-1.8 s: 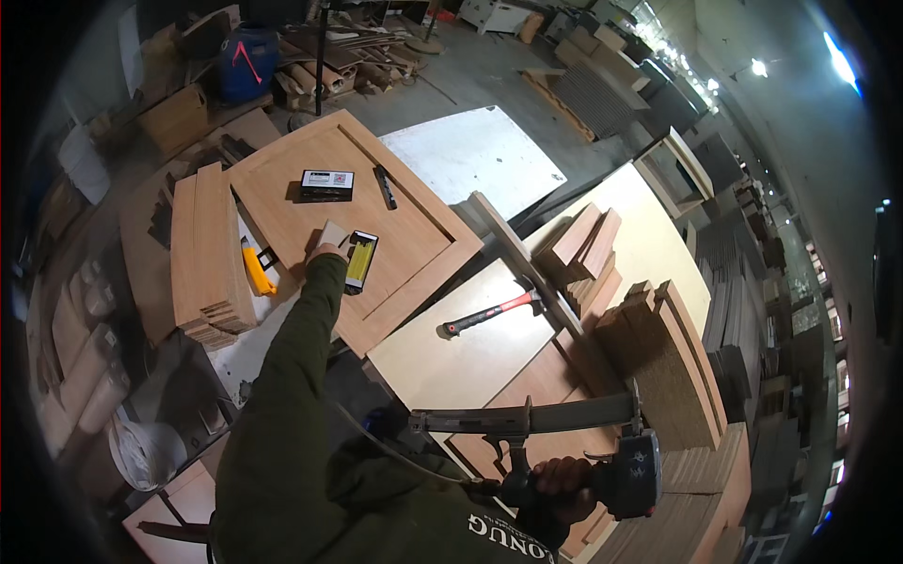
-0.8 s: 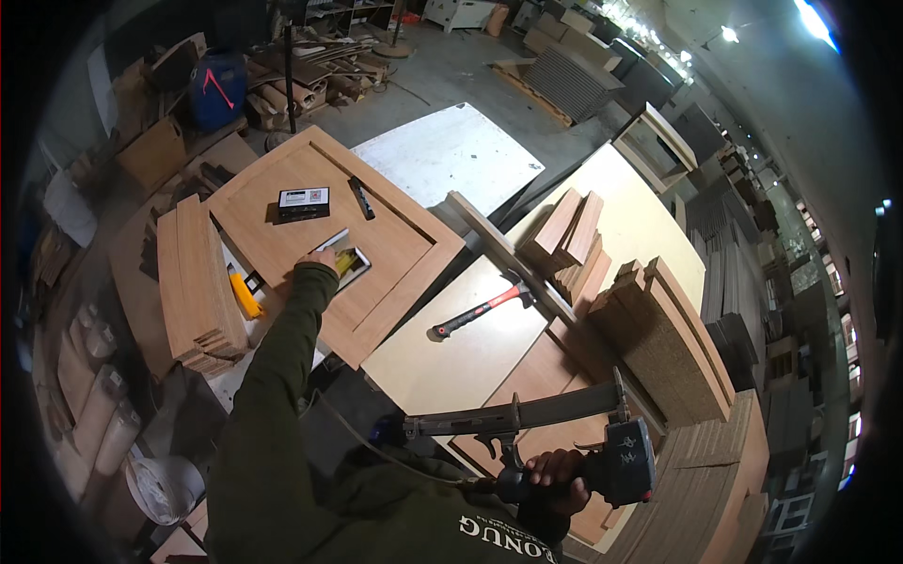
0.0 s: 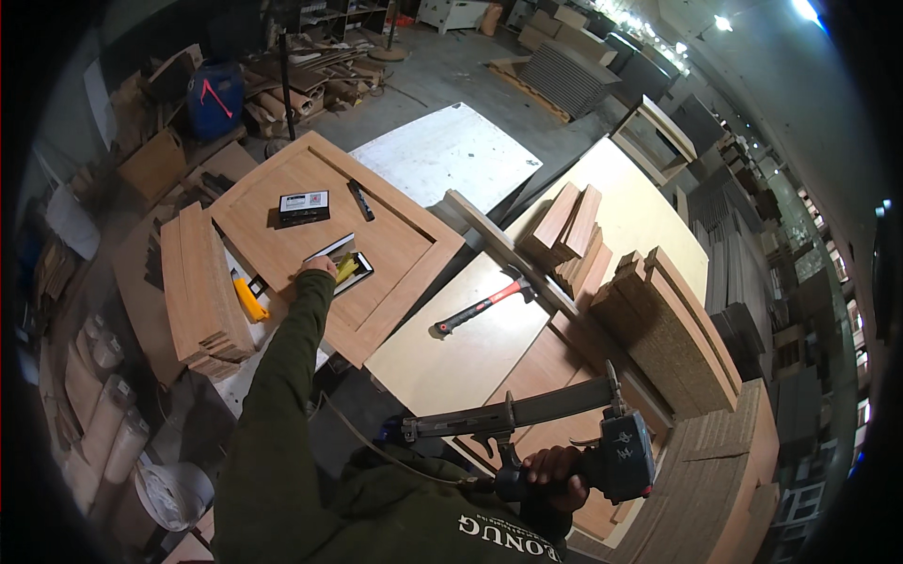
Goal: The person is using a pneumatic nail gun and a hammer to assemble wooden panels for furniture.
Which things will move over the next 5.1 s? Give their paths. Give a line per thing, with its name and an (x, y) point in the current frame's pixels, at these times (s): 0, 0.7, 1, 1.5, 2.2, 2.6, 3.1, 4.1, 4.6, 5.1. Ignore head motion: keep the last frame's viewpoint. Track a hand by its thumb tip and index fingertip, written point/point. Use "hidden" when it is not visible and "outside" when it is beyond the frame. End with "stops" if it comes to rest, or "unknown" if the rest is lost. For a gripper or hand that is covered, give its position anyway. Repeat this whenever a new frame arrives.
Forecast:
grey pneumatic nail gun: (567, 446) (562, 454) (557, 456) (553, 457) (556, 455) (570, 445) (558, 450) (555, 444) (542, 443) (547, 427)
gold strip of nails: hidden (344, 260) (338, 254) (338, 246) (337, 239) (560, 398) (569, 419) (572, 406) hidden hidden
left hand: (330, 268)/(326, 267) (340, 272)/(333, 266) (335, 265)/(331, 259) (332, 261)/(327, 258) (335, 245)/(339, 246) (541, 396)/(560, 387) (552, 425)/(559, 416) (411, 438)/(425, 396) (459, 389)/(462, 355) (522, 468)/(534, 440)
right hand: (574, 481)/(560, 475) (567, 489)/(553, 485) (564, 491)/(547, 487) (559, 493)/(544, 488) (562, 491)/(544, 487) (572, 485)/(552, 483) (558, 490)/(540, 487) (574, 476)/(557, 477) (542, 472)/(525, 475) (519, 487)/(518, 470)

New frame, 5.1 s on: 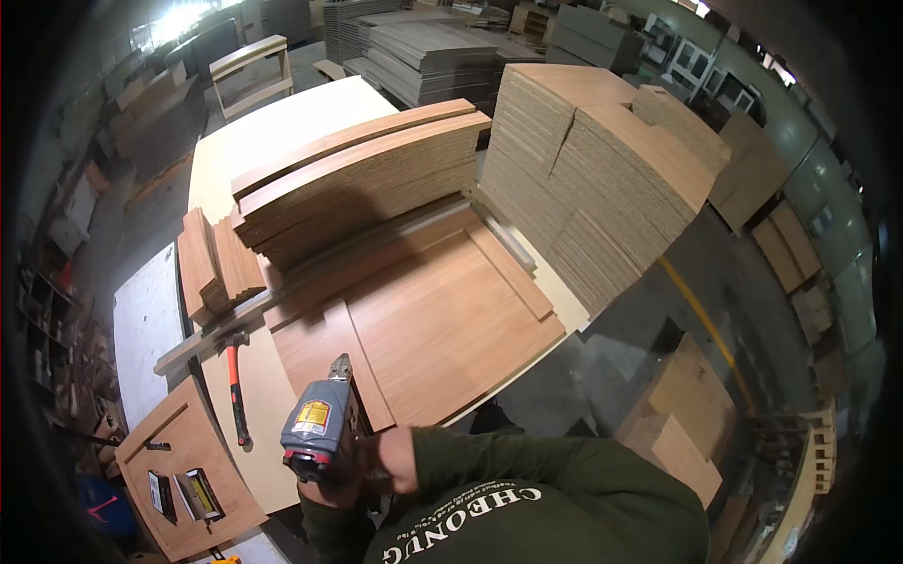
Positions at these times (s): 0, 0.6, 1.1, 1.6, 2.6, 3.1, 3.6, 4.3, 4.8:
grey pneumatic nail gun: (325, 420) (403, 368) (411, 353) (418, 257) (419, 255) (423, 248) (408, 287) (448, 296) (456, 289)
left hand: (363, 460)/(339, 434) (444, 368)/(431, 360) (452, 340)/(438, 323) (458, 236)/(451, 230) (453, 239)/(449, 235) (458, 235)/(455, 224) (451, 272)/(443, 258) (488, 282)/(480, 273) (495, 277)/(487, 267)
right hand: (372, 480)/(359, 467) (478, 272)/(491, 233) (477, 264)/(492, 227) (476, 264)/(486, 236) (475, 267)/(487, 234) (470, 270)/(482, 234) (472, 265)/(485, 232) (510, 305)/(520, 266) (510, 309)/(522, 266)

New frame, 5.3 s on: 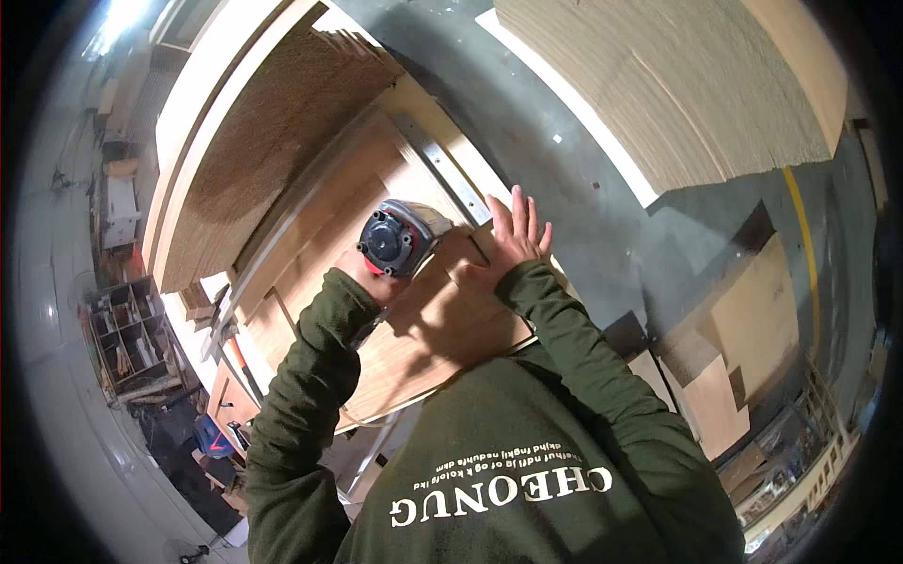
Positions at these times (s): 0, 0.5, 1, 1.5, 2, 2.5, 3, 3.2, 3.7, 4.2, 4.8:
grey pneumatic nail gun: (399, 244) (371, 272) (376, 266) (438, 323) (440, 329) (378, 324) (366, 304) (365, 319) stops
left hand: (411, 271)/(411, 248) (385, 291)/(379, 277) (391, 284)/(387, 274) (437, 356)/(438, 323) (439, 360)/(442, 332) (385, 347)/(381, 317) (382, 328)/(353, 300) (310, 353)/(287, 344) (329, 385)/(313, 379) (317, 389)/(311, 377) (321, 393)/(317, 389)
right hand: (472, 268)/(495, 196) (474, 266)/(495, 194) (474, 269)/(498, 200) (504, 297)/(509, 292) (502, 308)/(512, 300) (484, 325)/(501, 288) (488, 314)/(516, 274) (486, 307)/(516, 274) (505, 291)/(535, 262) (490, 309)/(542, 256) (493, 297)/(526, 269)

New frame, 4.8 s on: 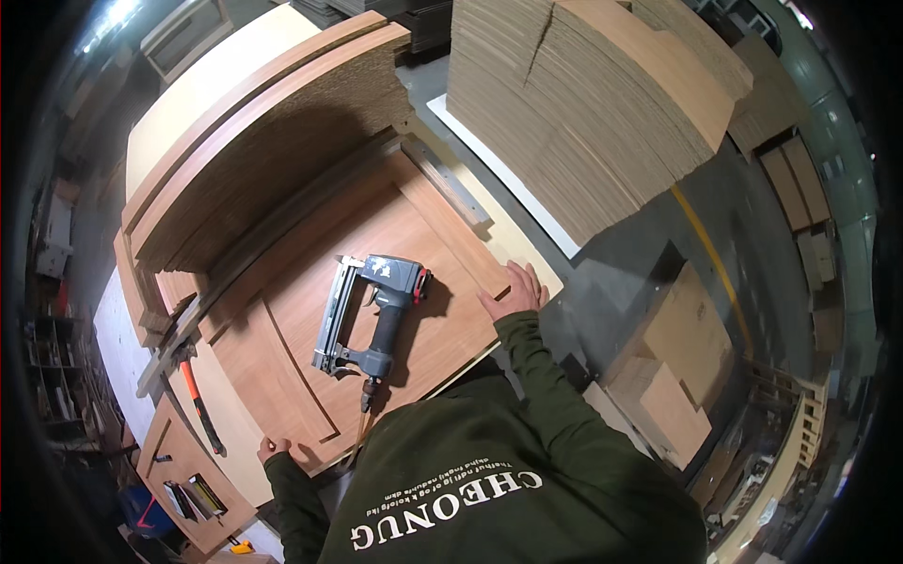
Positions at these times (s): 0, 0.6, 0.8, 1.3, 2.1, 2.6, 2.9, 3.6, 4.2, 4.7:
grey pneumatic nail gun: (371, 313) (371, 313) (371, 313) (371, 313) (371, 313) (371, 313) (371, 313) (372, 328) (321, 390) (207, 488)
large wooden panel with edge strips: (360, 310) (354, 306) (354, 306) (342, 315) (355, 311) (360, 321) (360, 313) (356, 308) (364, 308) (379, 306)
short loose wooden strip: (292, 371) (292, 371) (292, 371) (292, 371) (292, 371) (292, 371) (276, 365) (207, 471) stops
left hand: (284, 442)/(277, 439) (279, 440)/(265, 438) (274, 438)/(260, 435) (260, 446)/(249, 439) (275, 439)/(257, 435) (347, 358)/(324, 339) (317, 389)/(287, 374) (394, 369)/(366, 352) (369, 397)/(343, 374) (234, 484)/(218, 485)
right hand: (484, 294)/(509, 268) (476, 293)/(497, 264) (462, 268)/(482, 245) (436, 232)/(444, 219) (452, 247)/(464, 235) (492, 272)/(502, 268) (498, 266)/(507, 268) (500, 288)/(515, 289) (518, 281)/(531, 290) (543, 291)/(534, 294)

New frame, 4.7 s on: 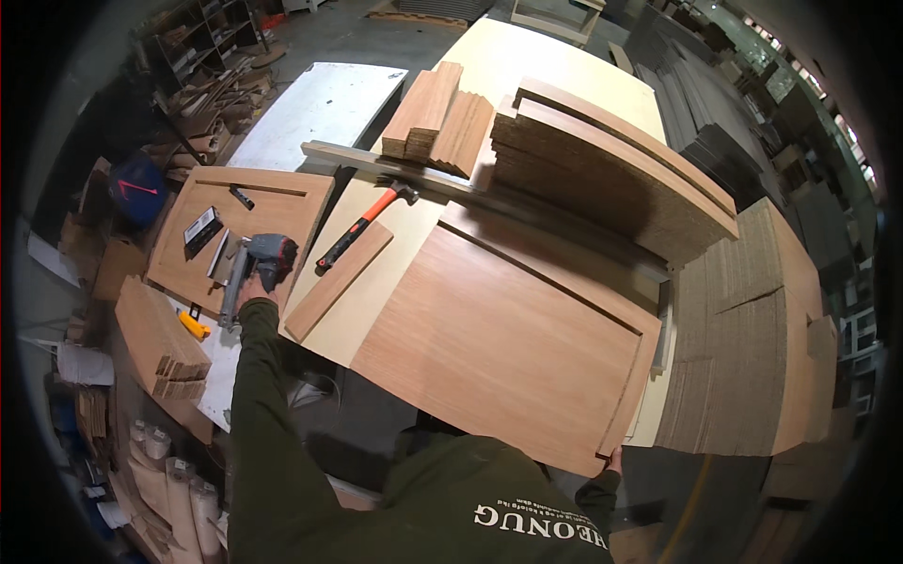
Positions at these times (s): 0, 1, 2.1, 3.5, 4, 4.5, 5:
claw hammer with orange and black handle: (363, 224) (353, 253) (461, 351) hidden hidden hidden outside
large wooden panel with edge strips: (515, 338) (513, 343) (699, 321) (747, 418) (702, 280) (741, 276) (755, 273)
left hand: (271, 295)/(255, 277) (319, 277)/(319, 271) (458, 398)/(454, 388) unknown
right hand: (621, 444)/(611, 441) (572, 458)/(564, 444) (807, 377)/(814, 358) unknown

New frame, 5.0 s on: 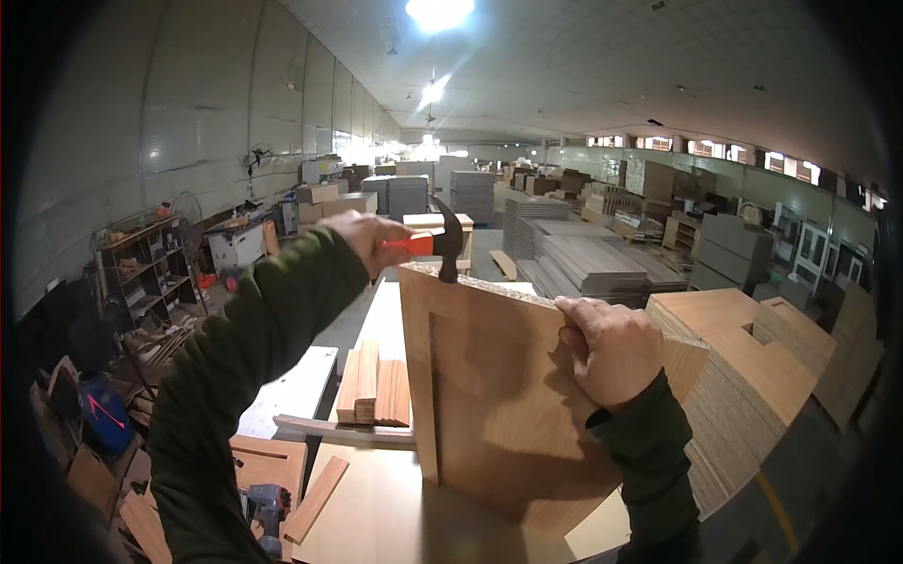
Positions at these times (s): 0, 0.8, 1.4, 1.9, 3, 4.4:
claw hammer with orange and black handle: (412, 245) (496, 204) (577, 284) (584, 274) (520, 270) (382, 214)
large wooden panel with edge strips: (529, 395) (548, 400) (564, 399) (573, 398) (554, 399) (516, 414)
left hand: (412, 255)/(412, 238) (483, 223)/(493, 201) (565, 297)/(586, 270) (566, 290)/(588, 256) (512, 274)/(524, 248) (379, 235)/(389, 207)
right hand: (577, 331)/(574, 309) (653, 366)/(663, 344) (650, 362)/(659, 349) (653, 363)/(659, 351) (629, 354)/(631, 337) (469, 300)/(465, 285)

